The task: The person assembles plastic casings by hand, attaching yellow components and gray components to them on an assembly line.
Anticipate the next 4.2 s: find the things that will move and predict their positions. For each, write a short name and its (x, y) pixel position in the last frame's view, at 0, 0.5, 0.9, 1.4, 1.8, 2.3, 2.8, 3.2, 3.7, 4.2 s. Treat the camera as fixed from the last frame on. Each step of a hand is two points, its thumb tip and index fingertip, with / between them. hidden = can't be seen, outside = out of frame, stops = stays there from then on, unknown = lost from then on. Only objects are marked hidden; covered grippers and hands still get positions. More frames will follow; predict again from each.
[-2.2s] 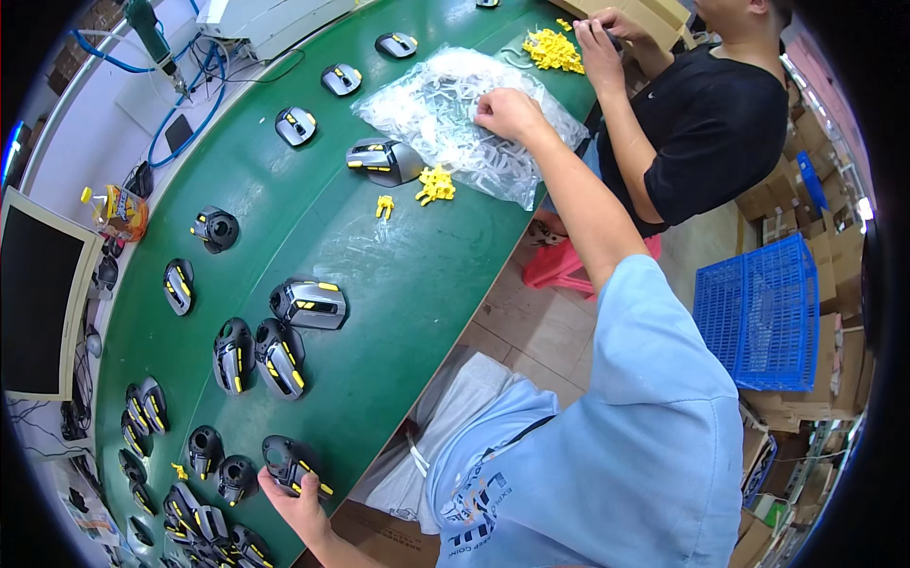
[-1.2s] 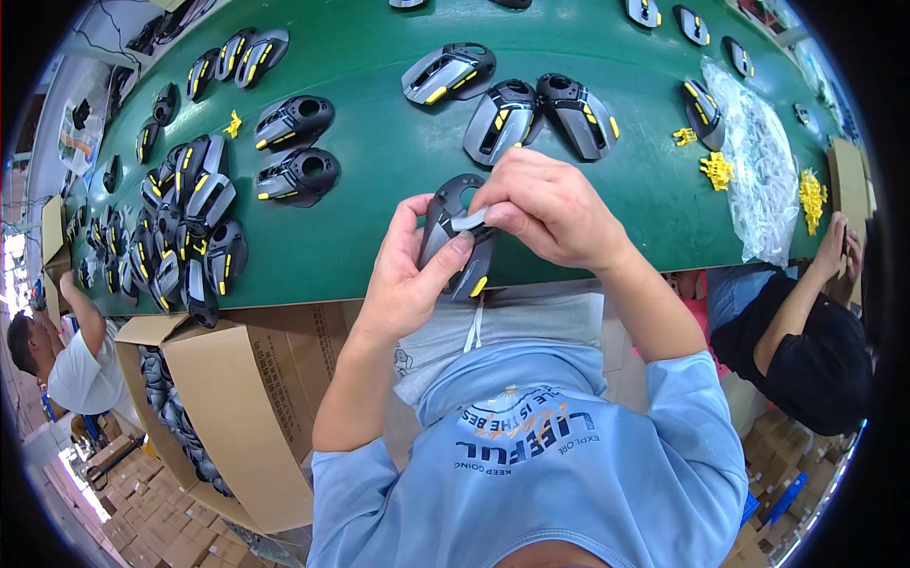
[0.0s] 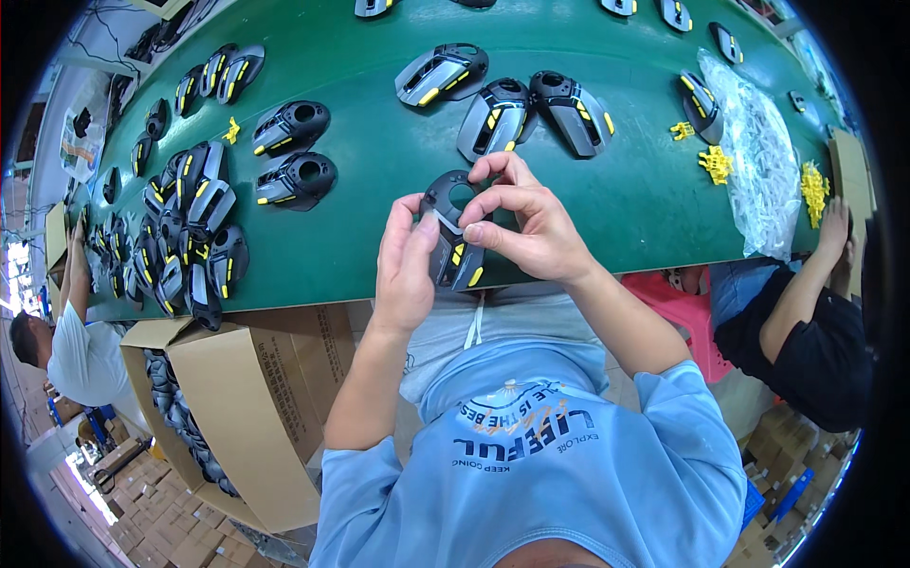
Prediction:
black mouse casing with yellow buttons: (452, 231) (445, 229) (420, 269) (365, 284) (405, 189) (387, 205) (364, 203) (364, 203) (370, 200) (406, 238)
small translucent plastic strip: (449, 224) (456, 242) (447, 264) (381, 266) hidden hidden hidden hidden hidden hidden
gray curved cover: hidden hidden hidden hidden hidden hidden (365, 352) (430, 296) (472, 223) hidden
left hand: (434, 216)/(435, 196) (440, 226)/(428, 207) (411, 255)/(409, 243) (297, 318)/(299, 303) (212, 411)/(198, 405) (198, 372)/(196, 380) (312, 354)/(305, 351) (433, 246)/(426, 243) (406, 211)/(346, 191) (411, 263)/(390, 196)
right hand: (469, 238)/(469, 223) (465, 232)/(448, 185) (454, 264)/(437, 216) (386, 257)/(377, 215) (409, 153)/(400, 136) (408, 189)/(383, 138) (369, 297)/(352, 294) (461, 249)/(424, 247) (490, 235)/(482, 232) (412, 225)/(415, 211)

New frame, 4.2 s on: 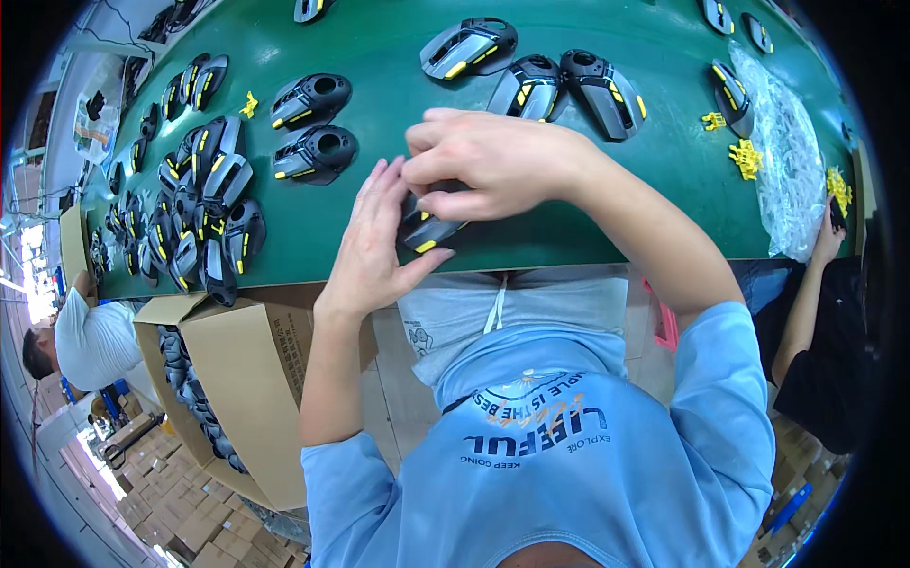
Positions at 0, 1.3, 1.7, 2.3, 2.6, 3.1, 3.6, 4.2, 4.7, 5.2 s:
black mouse casing with yellow buttons: (431, 217) (443, 224) (427, 199) (436, 218) (430, 210) (442, 201) (455, 214) (441, 216) (459, 213) (458, 225)
gray curved cover: hidden (479, 206) (475, 212) (445, 189) (448, 185) (467, 173) (461, 193) (451, 192) (468, 194) (469, 202)
left hand: (434, 243)/(413, 173) (462, 247)/(427, 182) (457, 222)/(399, 166) (482, 247)/(435, 211) (469, 225)/(425, 216) (472, 232)/(424, 213) (484, 248)/(438, 219) (469, 243)/(420, 221) (474, 232)/(438, 204) (470, 231)/(435, 232)
right hand: (437, 203)/(441, 189) (491, 226)/(465, 176) (477, 210)/(450, 162) (480, 183)/(472, 179) (470, 209)/(462, 156) (471, 222)/(469, 158) (488, 224)/(476, 174) (466, 236)/(440, 164) (470, 148)/(470, 173) (483, 128)/(460, 186)

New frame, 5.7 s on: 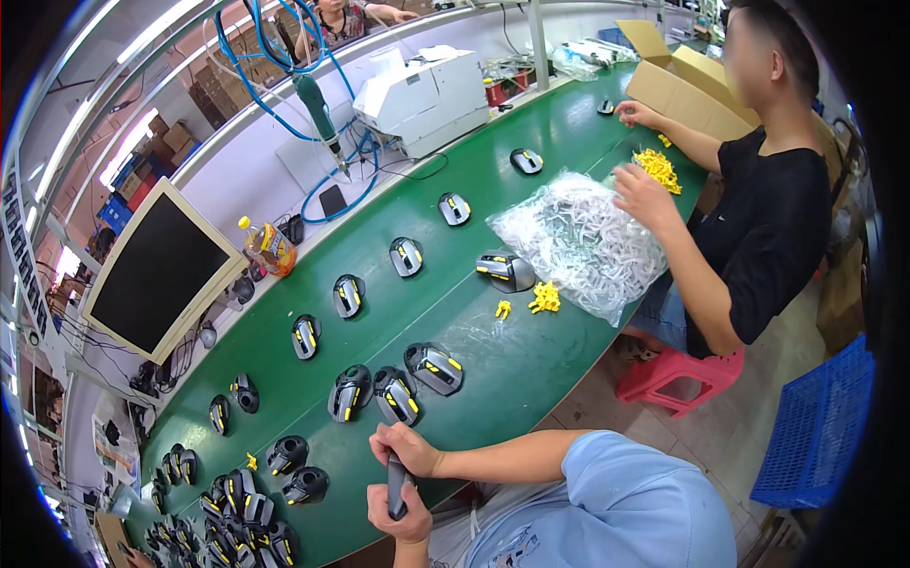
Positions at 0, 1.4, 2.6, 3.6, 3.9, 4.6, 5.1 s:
black mouse casing with yellow buttons: (397, 483) (317, 494) (344, 490) (364, 473) (362, 470) (320, 473) (242, 416)
gray curved cover: (395, 467) (313, 488) (349, 486) (359, 469) (361, 466) (311, 463) (237, 404)
left hand: (401, 481)/(395, 489) (377, 481)/(338, 470) (378, 482)/(340, 477) (347, 493)/(337, 471) (361, 486)/(346, 468) (336, 480)/(325, 466) (235, 400)/(238, 412)
right hand: (377, 422)/(389, 458) (373, 474)/(363, 464) (383, 488)/(378, 457) (371, 491)/(365, 473) (373, 487)/(368, 471) (391, 471)/(365, 448) (407, 502)/(390, 492)

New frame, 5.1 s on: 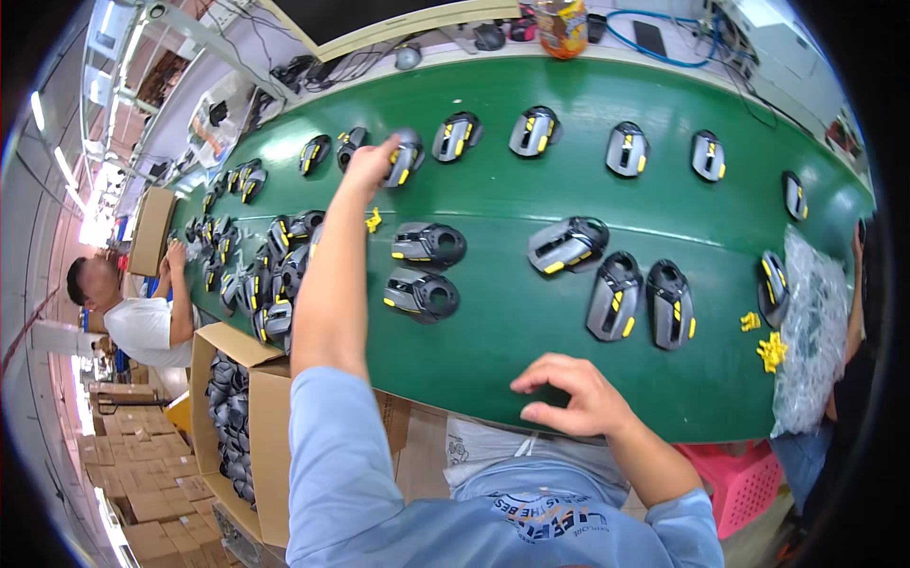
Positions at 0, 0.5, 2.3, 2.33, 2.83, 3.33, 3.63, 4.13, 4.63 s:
black mouse casing with yellow buttons: (402, 159) (470, 111) (419, 230) stops
gray curved cover: (407, 143) (472, 104) (414, 196) stops
black mouse casing with yellow buttons: hidden hidden (552, 348) (551, 348) (552, 355) (553, 374) (548, 368) (546, 376) (552, 379)
small translucent plastic strip: hidden hidden (561, 373) (560, 373) (579, 361) (567, 351) (560, 344) (547, 369) (556, 380)
left hand: (404, 137)/(394, 150) (472, 124)/(434, 109) (564, 355)/(544, 336) (562, 356)/(540, 337) (570, 364)/(540, 342) (570, 386)/(544, 353) (558, 376)/(537, 348) (546, 370)/(536, 356) (541, 364)/(542, 363)
right hand: (529, 411)/(521, 384) (512, 424)/(514, 406) (565, 394)/(566, 369) (561, 393)/(561, 366) (586, 378)/(583, 359) (579, 379)/(568, 369) (573, 358)/(571, 345) (562, 384)/(571, 374) (557, 382)/(562, 340)

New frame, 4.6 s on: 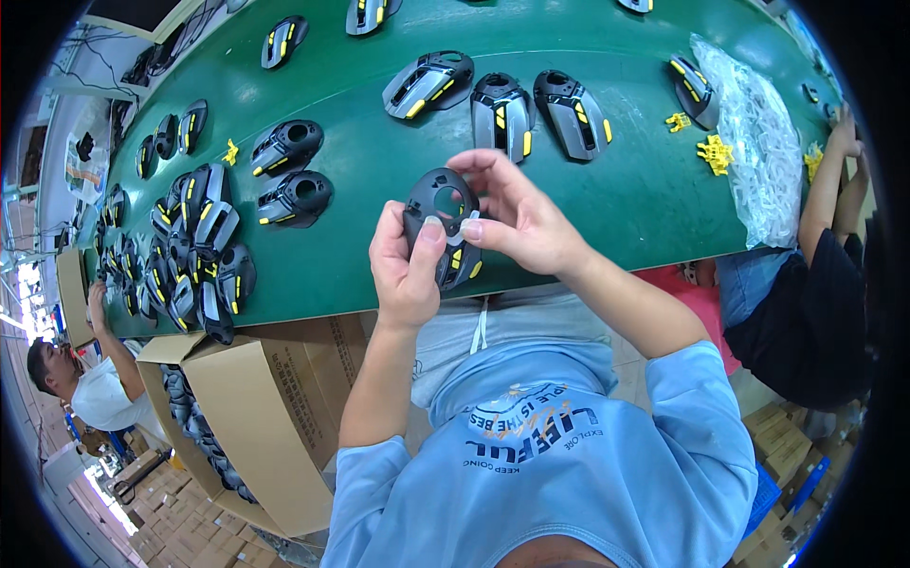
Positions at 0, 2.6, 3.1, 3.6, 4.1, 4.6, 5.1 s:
black mouse casing with yellow buttons: (444, 227) (352, 231) (352, 231) (352, 231) (387, 225) (425, 245) (427, 259)
gray curved cover: hidden (298, 300) (315, 279) (400, 255) (467, 214) (436, 226) (437, 233)
left hand: (434, 221)/(438, 221) (283, 291)/(280, 288) (301, 274)/(299, 273) (383, 247)/(379, 252) (403, 234)/(346, 196) (460, 270)/(399, 207) (467, 276)/(404, 217)

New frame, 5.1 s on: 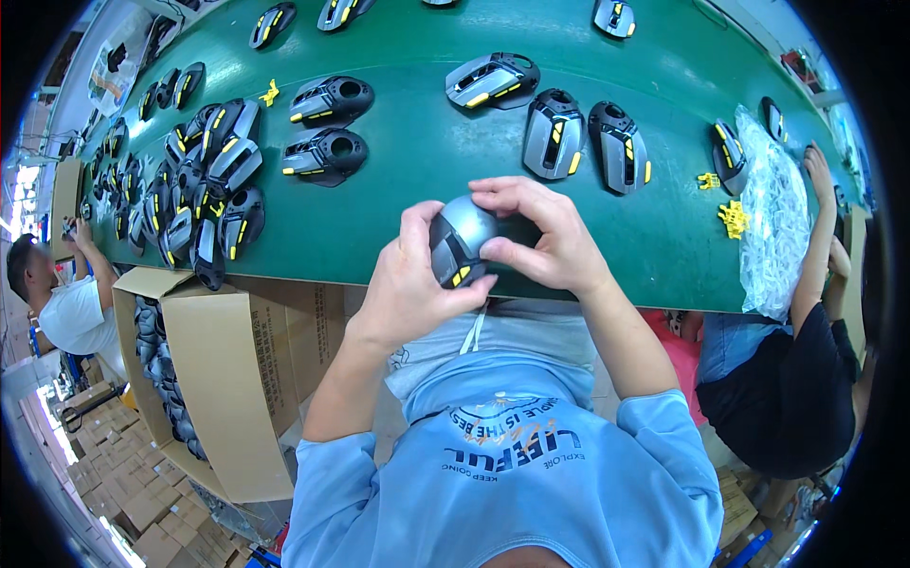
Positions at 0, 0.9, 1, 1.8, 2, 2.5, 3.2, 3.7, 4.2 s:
black mouse casing with yellow buttons: (459, 244) (526, 246) (535, 244) (464, 205) (463, 210) (469, 213) (463, 203) (416, 46) outside
gray curved cover: (468, 223) (563, 221) (572, 217) (485, 190) (475, 203) (497, 193) (494, 204) (446, 11) outside
left hand: (484, 273)/(438, 200) (510, 278)/(500, 239) (521, 274)/(507, 235) (447, 220)/(428, 160) (459, 233)/(430, 164) (459, 229)/(431, 172) (459, 223)/(422, 171) (420, 46)/(391, 64) outside
right hand: (481, 255)/(478, 193) (530, 154)/(511, 205) (545, 148)/(514, 202) (479, 215)/(467, 202) (470, 230)/(459, 212) (490, 197)/(461, 182) (460, 244)/(487, 193) (478, 222)/(514, 143) (461, 267)/(455, 229)

